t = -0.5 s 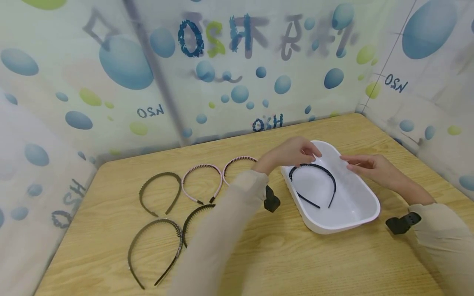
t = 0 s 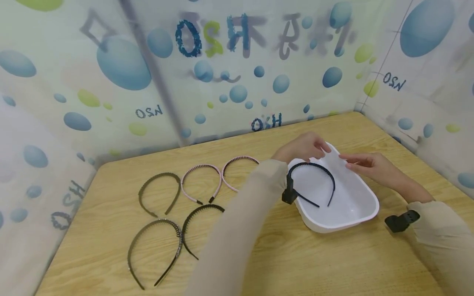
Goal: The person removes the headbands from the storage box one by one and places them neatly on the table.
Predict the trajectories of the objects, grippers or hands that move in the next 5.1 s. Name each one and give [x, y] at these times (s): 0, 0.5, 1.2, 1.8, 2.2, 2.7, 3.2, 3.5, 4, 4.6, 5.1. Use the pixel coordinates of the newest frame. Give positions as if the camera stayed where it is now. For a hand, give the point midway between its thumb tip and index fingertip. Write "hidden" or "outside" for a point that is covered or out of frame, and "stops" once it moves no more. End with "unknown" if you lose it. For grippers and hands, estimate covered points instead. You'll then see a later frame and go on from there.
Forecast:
black toothed headband: [312, 183] [312, 183] [312, 183] [312, 183] [312, 183] [315, 184] [318, 185] [320, 184] [318, 177] [313, 163] [307, 153]
left hand: [323, 153] [316, 153] [315, 160] [312, 164] [312, 164] [312, 162] [313, 163] [315, 161] [314, 154] [309, 139] [302, 127]

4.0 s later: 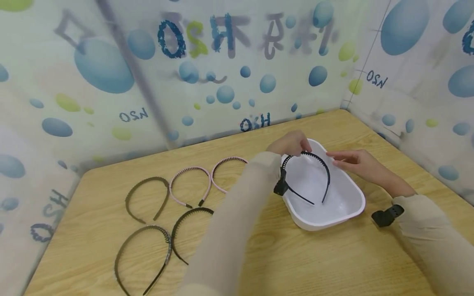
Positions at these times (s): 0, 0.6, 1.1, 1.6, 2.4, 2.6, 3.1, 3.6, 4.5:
black toothed headband: [306, 176] [301, 162] [294, 152] [280, 149] [245, 162] [240, 166] [237, 184] [238, 200] [244, 218]
left hand: [302, 153] [296, 138] [288, 126] [276, 122] [243, 134] [237, 139] [234, 158] [235, 175] [240, 191]

